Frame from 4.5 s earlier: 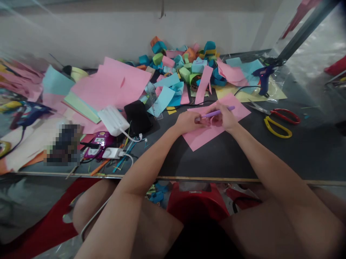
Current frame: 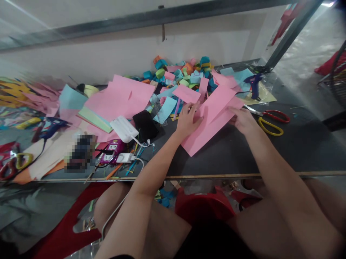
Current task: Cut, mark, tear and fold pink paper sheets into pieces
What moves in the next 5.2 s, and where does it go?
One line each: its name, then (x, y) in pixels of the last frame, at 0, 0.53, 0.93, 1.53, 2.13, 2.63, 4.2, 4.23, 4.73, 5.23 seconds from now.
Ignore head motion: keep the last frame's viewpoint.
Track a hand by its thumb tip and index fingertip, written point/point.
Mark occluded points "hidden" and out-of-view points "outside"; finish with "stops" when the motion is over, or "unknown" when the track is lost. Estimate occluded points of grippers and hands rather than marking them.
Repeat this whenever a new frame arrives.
large creased pink paper sheet: (212, 118) (207, 115) (209, 126) (221, 146) (213, 152) (210, 153) (202, 143) (202, 142) (204, 142) (201, 142)
left hand: (203, 116)/(200, 104) (214, 121)/(209, 109) unknown
right hand: (226, 107)/(228, 108) (214, 109)/(216, 112) (223, 107)/(224, 109) (211, 108)/(212, 104) (207, 116)/(208, 118) (207, 115)/(206, 118) (211, 104)/(211, 108) (212, 104)/(212, 107) (211, 108)/(219, 113) (210, 111)/(222, 114)

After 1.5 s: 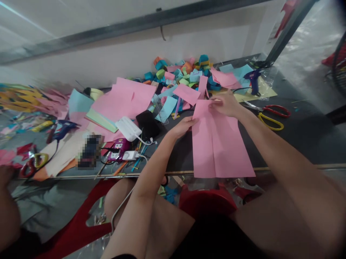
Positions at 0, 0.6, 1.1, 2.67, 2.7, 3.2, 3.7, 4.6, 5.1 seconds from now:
large creased pink paper sheet: (219, 141) (212, 148) (210, 150) (201, 141) (202, 140) (203, 139) (201, 139) (200, 131) (200, 136)
left hand: (202, 119)/(201, 122) (202, 109)/(202, 111) (198, 110)/(199, 112) (180, 97)/(194, 99) (180, 97)/(194, 99) (197, 109)/(203, 119) unknown
right hand: (210, 106)/(211, 101) (206, 113)/(208, 115) (207, 112)/(206, 115) (210, 102)/(210, 106) (211, 101)/(211, 105) (211, 106)/(219, 110) (210, 108)/(222, 111) (215, 111)/(218, 110) (211, 120)/(213, 112)

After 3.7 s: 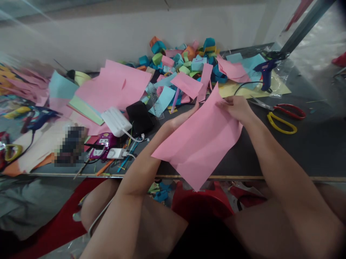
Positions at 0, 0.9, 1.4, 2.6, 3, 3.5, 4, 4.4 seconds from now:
large creased pink paper sheet: (200, 140) (200, 130) (199, 136) (197, 134) (197, 134) (195, 132) (194, 131) (193, 131)
right hand: (213, 103)/(226, 107) (219, 107)/(222, 105) (213, 117)/(216, 107) (213, 116)/(214, 106) (210, 118)/(213, 108) (210, 118)/(215, 107) (212, 117)/(220, 105) (216, 116)/(225, 105)

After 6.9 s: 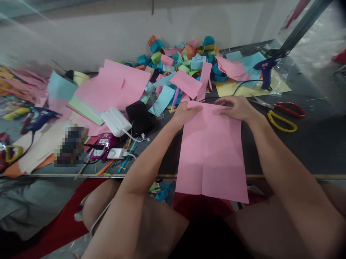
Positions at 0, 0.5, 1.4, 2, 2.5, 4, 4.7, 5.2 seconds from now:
large creased pink paper sheet: (211, 150) (217, 147) (217, 152) (216, 153) (213, 150) (214, 156) (211, 154) (214, 152)
left hand: (203, 106)/(199, 109) (202, 103)/(199, 103) (203, 105)/(204, 108) (205, 105)/(204, 109) (203, 102)/(202, 105) (205, 109)/(202, 113) (204, 107)/(202, 111) (196, 108)/(187, 115)
right hand: (213, 113)/(217, 106) (211, 101)/(214, 104) (205, 105)/(207, 109) (205, 106)/(209, 110) (206, 105)/(208, 108) (204, 111)/(206, 113) (203, 107)/(207, 111) (208, 108)/(226, 113)

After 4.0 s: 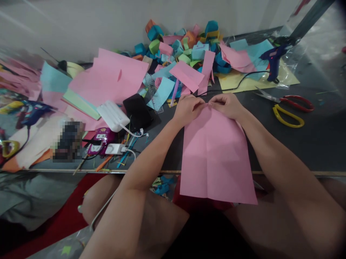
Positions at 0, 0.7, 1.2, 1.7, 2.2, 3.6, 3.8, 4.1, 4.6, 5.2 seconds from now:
large creased pink paper sheet: (216, 152) (213, 150) (216, 148) (217, 147) (218, 147) (209, 129) (210, 131) (208, 127) (209, 120) (209, 116)
left hand: (207, 103)/(203, 108) (205, 101)/(204, 105) (197, 102)/(188, 109) (197, 100)/(189, 108) (198, 98)/(189, 107) (186, 89)/(180, 97) (186, 92)/(180, 102) stops
right hand: (205, 105)/(208, 107) (204, 100)/(209, 105) (210, 102)/(228, 107) (214, 100)/(228, 106) (214, 99)/(230, 106) (226, 86)/(229, 92) (225, 90)/(233, 99) (225, 86)/(234, 98) (232, 76)/(242, 94) (224, 86)/(234, 99)

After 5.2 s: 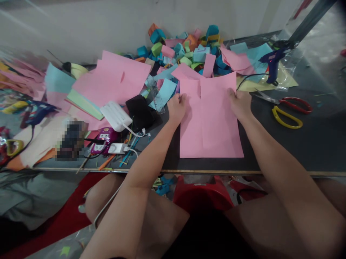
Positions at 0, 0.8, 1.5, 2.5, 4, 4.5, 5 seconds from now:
large creased pink paper sheet: (210, 117) (210, 108) (209, 105) (210, 100) (229, 89) (215, 133) (219, 137)
left hand: (187, 92)/(179, 102) (188, 97)/(181, 103) (185, 96)/(182, 104) (186, 97)/(180, 103) (195, 73)/(194, 83) (196, 101)/(189, 93) (201, 101)/(200, 99)
right hand: (225, 87)/(233, 100) (227, 86)/(236, 99) (229, 89)/(236, 100) (228, 94)/(237, 103) (245, 73)/(244, 79) (224, 122)/(226, 120) (224, 111)/(232, 93)

